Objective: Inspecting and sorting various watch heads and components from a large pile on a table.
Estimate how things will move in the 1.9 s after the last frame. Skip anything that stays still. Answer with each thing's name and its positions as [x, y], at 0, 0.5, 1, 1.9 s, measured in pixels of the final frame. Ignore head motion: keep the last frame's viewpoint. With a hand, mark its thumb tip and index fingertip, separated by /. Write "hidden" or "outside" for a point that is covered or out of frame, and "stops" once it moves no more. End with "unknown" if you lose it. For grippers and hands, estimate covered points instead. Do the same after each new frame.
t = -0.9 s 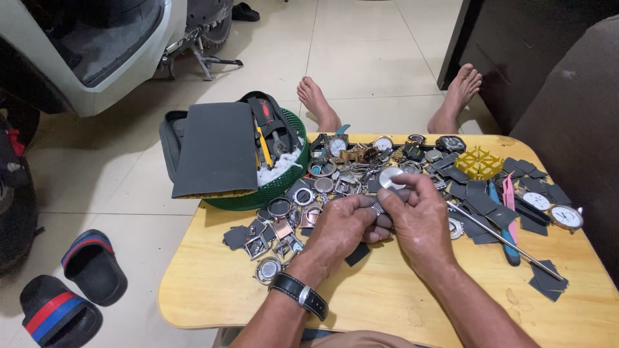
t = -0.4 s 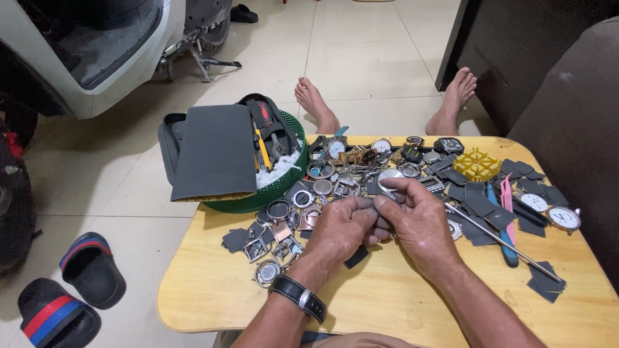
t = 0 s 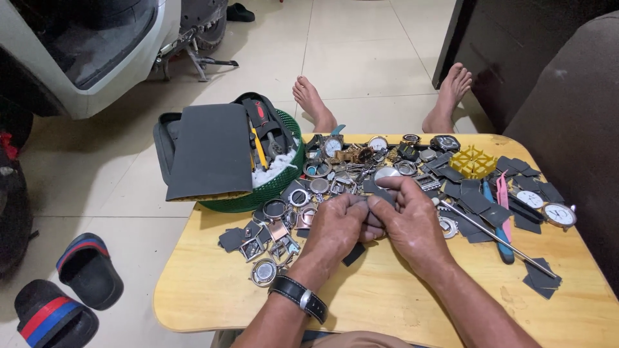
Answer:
right hand: [369, 201]/[377, 182] [372, 194]/[381, 181] [378, 195]/[387, 176] [381, 194]/[386, 180]

